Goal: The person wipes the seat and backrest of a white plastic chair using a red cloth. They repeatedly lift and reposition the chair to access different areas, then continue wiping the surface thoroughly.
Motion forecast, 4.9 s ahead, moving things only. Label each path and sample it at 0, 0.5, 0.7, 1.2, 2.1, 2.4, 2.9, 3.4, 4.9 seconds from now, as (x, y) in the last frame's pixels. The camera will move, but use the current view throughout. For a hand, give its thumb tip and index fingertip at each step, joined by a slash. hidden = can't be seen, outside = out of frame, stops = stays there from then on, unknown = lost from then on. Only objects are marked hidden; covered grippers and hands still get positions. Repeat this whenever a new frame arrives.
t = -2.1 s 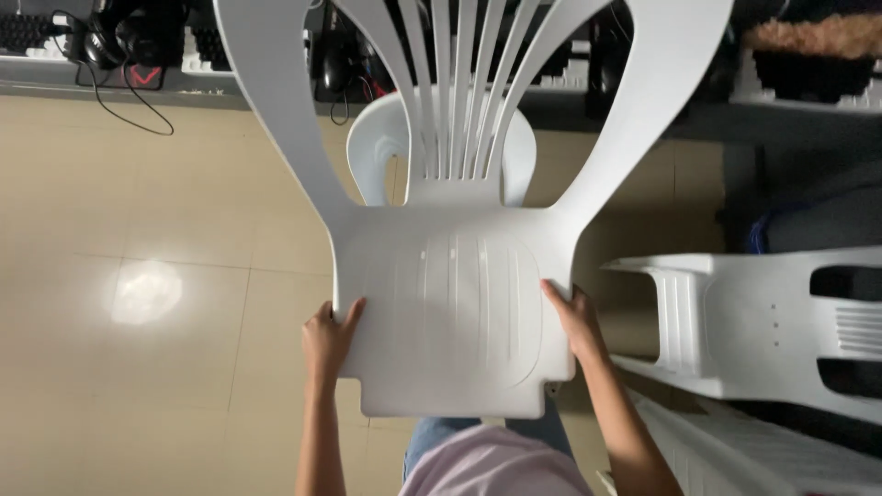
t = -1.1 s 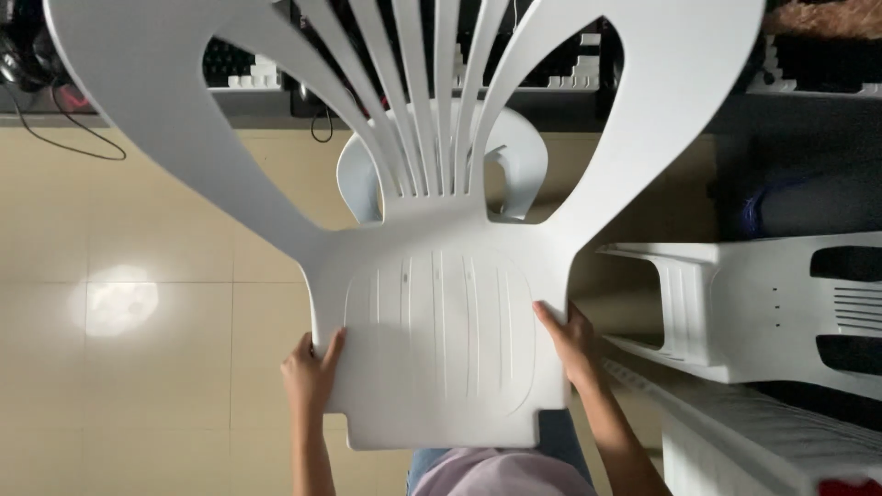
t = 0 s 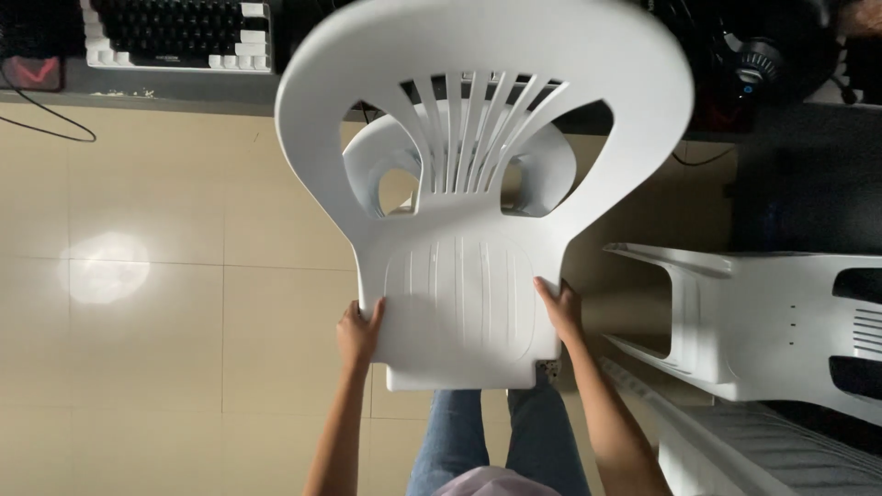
white plastic chair: (462, 227) (448, 238) (443, 238) (423, 211) (423, 211) (423, 211) hidden hidden hidden
left hand: (383, 300)/(366, 309) (391, 294)/(371, 299) (395, 305)/(372, 295) (496, 325)/(492, 297) (774, 479)/(765, 464) (794, 479)/(786, 469) outside outside outside
right hand: (535, 280)/(542, 292) (513, 274)/(531, 281) (510, 280)/(531, 278) (524, 325)/(544, 304) outside outside outside outside outside

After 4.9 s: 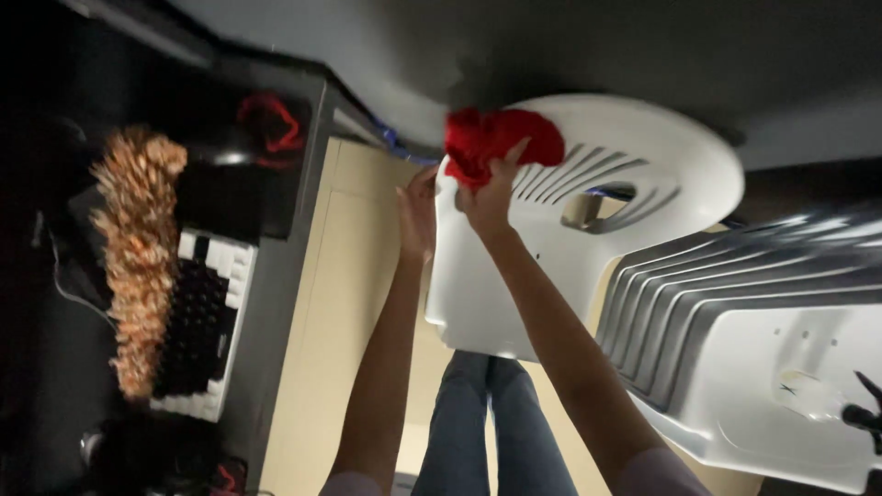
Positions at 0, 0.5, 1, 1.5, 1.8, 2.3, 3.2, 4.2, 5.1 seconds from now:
red cloth: (496, 142) (439, 223) (461, 190) (552, 161) (573, 152) (543, 175) (588, 150) (613, 166) (728, 180)
left hand: (396, 188)/(435, 166) (407, 226)/(416, 215) (457, 209)/(427, 183) (529, 179)/(520, 152) (542, 164)/(524, 125) (531, 158)/(530, 116) (547, 162)/(536, 122) (556, 166)/(581, 134) (689, 201)/(719, 165)
right hand: (464, 174)/(486, 163) (433, 245)/(442, 217) (457, 214)/(470, 191) (543, 181)/(517, 170) (566, 181)/(532, 163) (526, 191)/(508, 179) (569, 178)/(549, 156) (588, 181)/(581, 165) (664, 211)/(665, 196)

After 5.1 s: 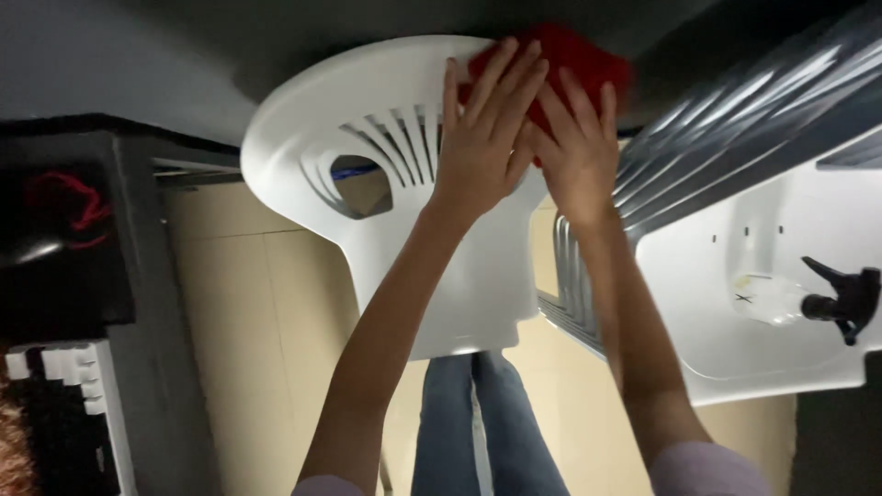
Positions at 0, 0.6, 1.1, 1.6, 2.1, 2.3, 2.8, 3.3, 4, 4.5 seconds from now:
red cloth: (554, 80) (561, 169) (550, 169) (504, 258) (497, 223) (506, 248) (419, 312) (386, 241) (428, 214) (483, 253)
left hand: (532, 120)/(541, 66) (521, 140)/(552, 95) (504, 169)/(510, 134) (470, 273)/(464, 246) (477, 300)/(468, 269) (471, 304)/(461, 273) (404, 335)/(395, 311) (372, 308)/(341, 298) (411, 306)/(378, 289) (414, 306)/(380, 288)
right hand: (534, 140)/(525, 123) (547, 193)/(531, 173) (530, 196)/(518, 174) (482, 285)/(475, 268) (490, 261)/(476, 229) (489, 285)/(484, 251) (402, 343)/(397, 317) (365, 277)/(359, 243) (408, 245)/(408, 213) (477, 289)/(465, 253)

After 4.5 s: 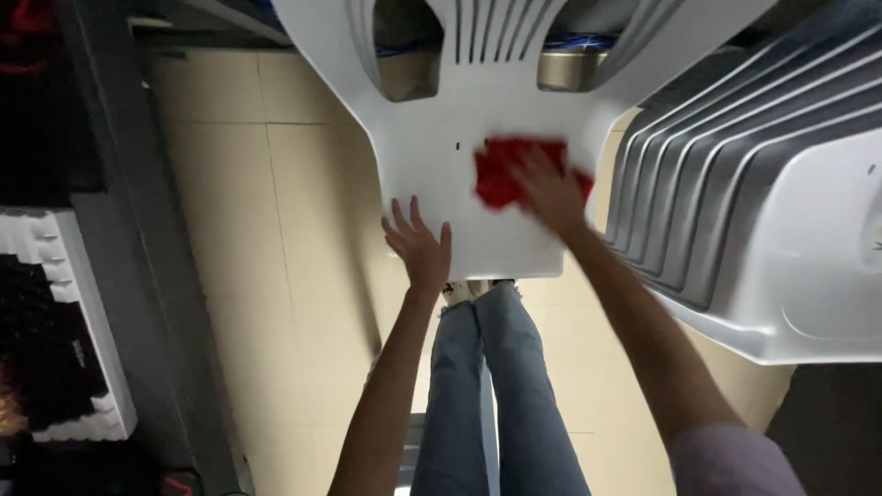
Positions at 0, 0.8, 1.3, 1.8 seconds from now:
red cloth: (526, 172) (572, 241) (787, 203) (788, 236)
left hand: (449, 224)/(411, 197) (605, 277)/(599, 226) (832, 287)/(866, 230) (541, 205)/(538, 178)
right hand: (521, 212)/(514, 168) (605, 273)/(607, 236) (841, 268)/outside (591, 197)/(604, 170)

